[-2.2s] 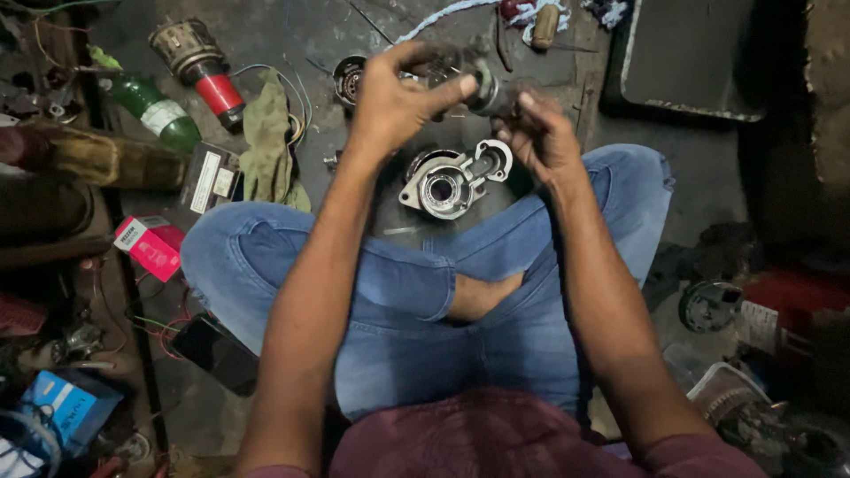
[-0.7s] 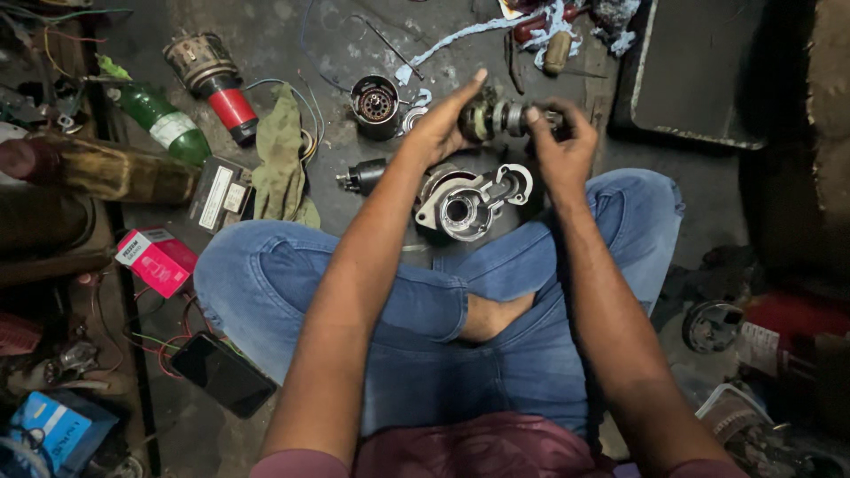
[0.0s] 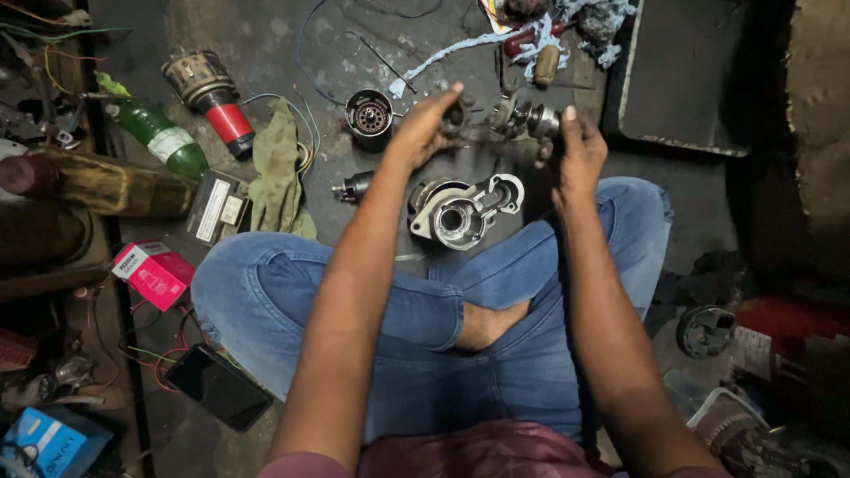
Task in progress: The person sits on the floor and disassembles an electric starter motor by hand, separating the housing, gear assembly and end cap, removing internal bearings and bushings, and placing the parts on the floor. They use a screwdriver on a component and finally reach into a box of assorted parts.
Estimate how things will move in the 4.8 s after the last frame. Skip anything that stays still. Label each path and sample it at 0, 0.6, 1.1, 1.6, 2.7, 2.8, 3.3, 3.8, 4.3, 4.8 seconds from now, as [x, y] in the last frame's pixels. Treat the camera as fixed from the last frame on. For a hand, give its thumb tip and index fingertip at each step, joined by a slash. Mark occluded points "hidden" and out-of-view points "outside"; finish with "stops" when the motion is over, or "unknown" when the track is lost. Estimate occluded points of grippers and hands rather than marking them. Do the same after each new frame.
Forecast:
starter drive gear assembly with fork lever: [526, 119] [526, 113] [515, 160] [481, 171] [484, 184] stops
left hand: [458, 84]/[471, 96] [476, 105]/[464, 81] [499, 223]/[505, 95] [482, 148]/[504, 143] [469, 127]/[496, 138] [468, 125]/[493, 141] [474, 125]/[495, 135] [469, 120]/[495, 139] [466, 123]/[502, 131] [461, 123]/[491, 131]
right hand: [570, 113]/[561, 120] [574, 100]/[555, 118] [559, 143]/[536, 173] [504, 198]/[478, 226] [521, 193]/[538, 174] [517, 198]/[529, 180] [509, 195]/[526, 177] [504, 199]/[516, 181] [515, 197]/[533, 184] [522, 195]/[545, 180]

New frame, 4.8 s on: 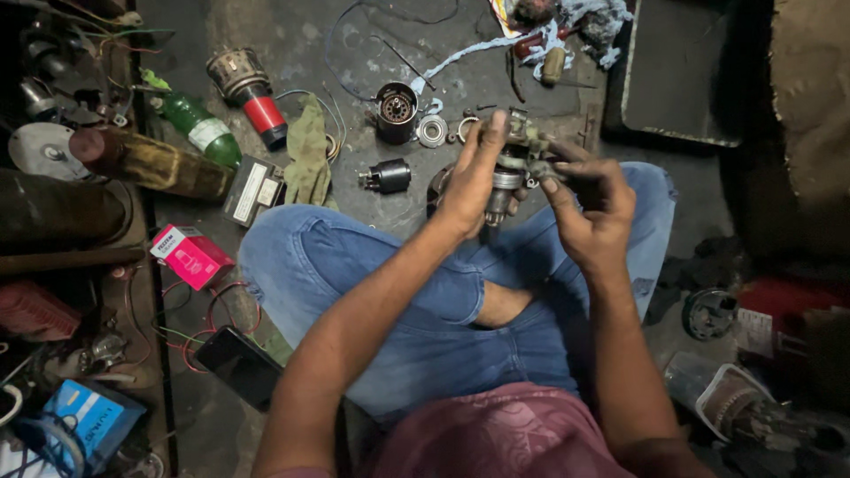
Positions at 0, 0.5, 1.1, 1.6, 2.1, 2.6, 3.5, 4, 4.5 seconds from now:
left hand: [492, 119]/[514, 130] [497, 126]/[500, 124] [496, 122]/[514, 134] [497, 129]/[513, 138] [499, 134]/[498, 139] [500, 136]/[504, 135] [506, 141]/[507, 132] [523, 154]/[519, 149] [516, 151]/[511, 141]
right hand: [545, 184]/[567, 169] [542, 186]/[561, 173] [540, 187]/[553, 171] [540, 181]/[557, 157] [531, 189]/[550, 169] [533, 189]/[554, 167] [517, 197]/[539, 152] [526, 199]/[547, 168] [522, 196]/[547, 153]

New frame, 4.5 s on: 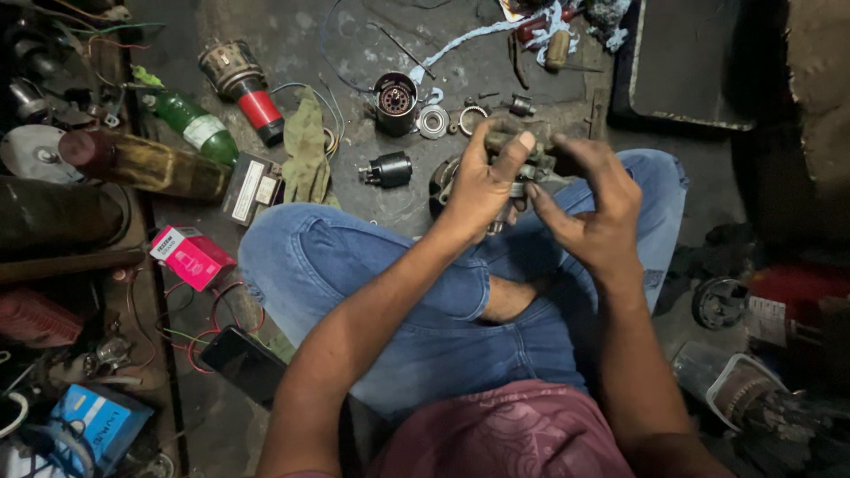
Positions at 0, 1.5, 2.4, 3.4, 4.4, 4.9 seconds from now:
starter drive gear assembly with fork lever: [521, 173] [520, 163] [511, 158] stops
left hand: [525, 139]/[518, 129] [552, 187]/[528, 120] [535, 177]/[519, 124] [537, 174]/[516, 121] [530, 177]/[518, 122] [530, 179]/[520, 125]
right hand: [532, 186]/[557, 141] [560, 184]/[575, 148] [553, 179]/[560, 146] [544, 186]/[557, 147] [539, 191]/[562, 153] [543, 182]/[564, 151]

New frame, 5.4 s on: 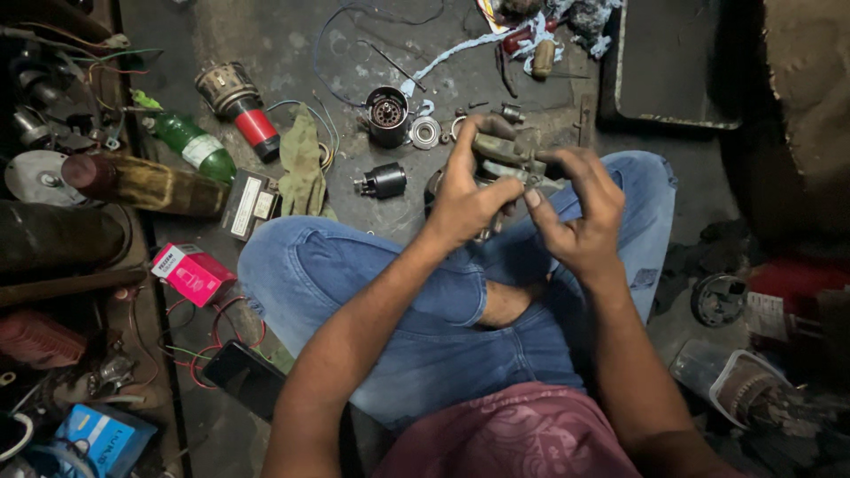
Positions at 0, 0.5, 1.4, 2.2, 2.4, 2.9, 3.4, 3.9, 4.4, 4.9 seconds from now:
starter drive gear assembly with fork lever: [499, 166] [495, 171] [496, 180] [506, 190] [506, 183] [511, 182] [528, 201] [528, 203] [556, 185] [501, 173]
silver starter motor housing: [442, 195] [442, 195] [442, 195] [442, 195] [442, 195] [442, 195] [442, 195] [442, 195] [484, 197] [464, 202]
left hand: [513, 185]/[502, 140] [510, 181]/[508, 131] [500, 188]/[519, 129] [525, 212]/[517, 133] [528, 206]/[517, 132] [535, 205]/[521, 128] [538, 234]/[548, 153] [477, 129]/[481, 109] [469, 212]/[498, 163] [492, 211]/[504, 138]
right hand: [529, 188]/[549, 152] [526, 191]/[546, 152] [528, 200]/[542, 162] [543, 228]/[556, 193] [538, 213]/[553, 183] [533, 208]/[530, 183] [536, 238]/[527, 223] [556, 216]/[538, 215] [582, 198]/[573, 198] [521, 197]/[538, 188]

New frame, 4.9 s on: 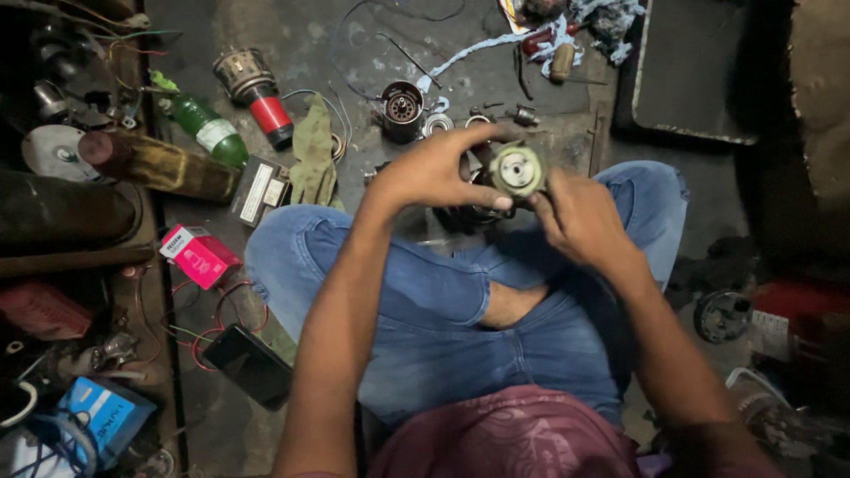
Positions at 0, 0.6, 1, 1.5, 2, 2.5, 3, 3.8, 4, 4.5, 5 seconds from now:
starter drive gear assembly with fork lever: [514, 173] [504, 180] [503, 183] [495, 188] [495, 192] stops
silver starter motor housing: [475, 199] [488, 203] [487, 206] [497, 204] [509, 203] [506, 201] [493, 196] [493, 196] [493, 196] [500, 197] [501, 195]
small cylindrical solenoid plunger: [526, 117] [526, 117] [526, 117] [526, 117] [526, 117] [526, 117] [526, 117] [550, 107] [572, 130] [553, 183] [542, 188]
left hand: [503, 210]/[518, 138] [495, 212]/[508, 144] [495, 215]/[506, 149] [487, 219]/[492, 158] [488, 222]/[490, 157] [479, 221]/[489, 164] [426, 171]/[418, 103] [450, 153]/[436, 119] [480, 210]/[480, 172] [481, 222]/[492, 167] [480, 222]/[495, 166]
right hand: [532, 199]/[550, 191] [526, 203]/[538, 178] [520, 203]/[531, 177] [520, 216]/[524, 183] [531, 219]/[542, 184] [526, 211]/[539, 181] [572, 137]/[572, 128] [542, 106]/[548, 92] [582, 147]/[582, 126] [549, 202]/[557, 175] [545, 201]/[554, 174]

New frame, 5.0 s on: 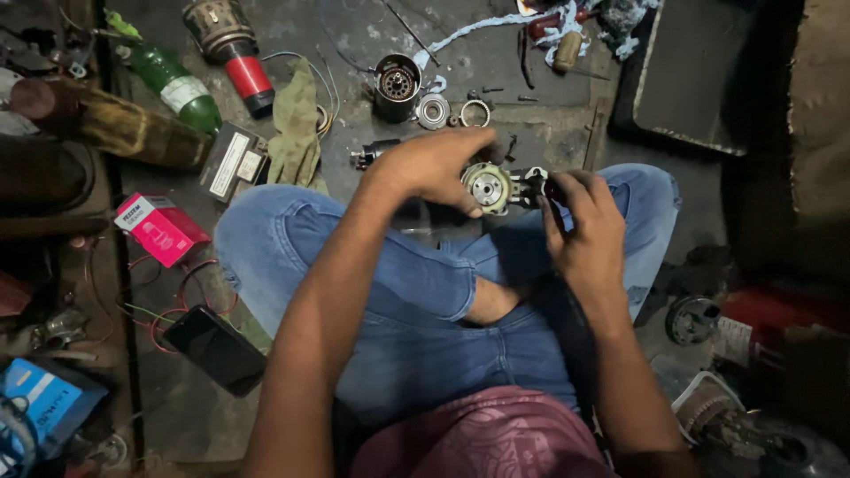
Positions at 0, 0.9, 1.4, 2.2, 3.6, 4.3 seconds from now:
starter drive gear assembly with fork lever: [486, 187] [490, 193] [493, 190] [515, 170] [506, 211] [515, 168]
silver starter motor housing: [499, 190] [510, 192] [523, 188] [498, 217] stops
small cylindrical solenoid plunger: [552, 191] [592, 180] [593, 186] [547, 243] [612, 199] [564, 180]
left hand: [471, 214]/[491, 155] [477, 231]/[505, 154] [486, 224]/[489, 175] [492, 117]/[497, 104] [527, 212]/[536, 178] [542, 215]/[533, 136]
right hand: [542, 199]/[555, 171] [603, 187]/[594, 177] [599, 189]/[583, 178] [548, 196]/[523, 218] [593, 200]/[595, 164] [561, 164]/[579, 124]

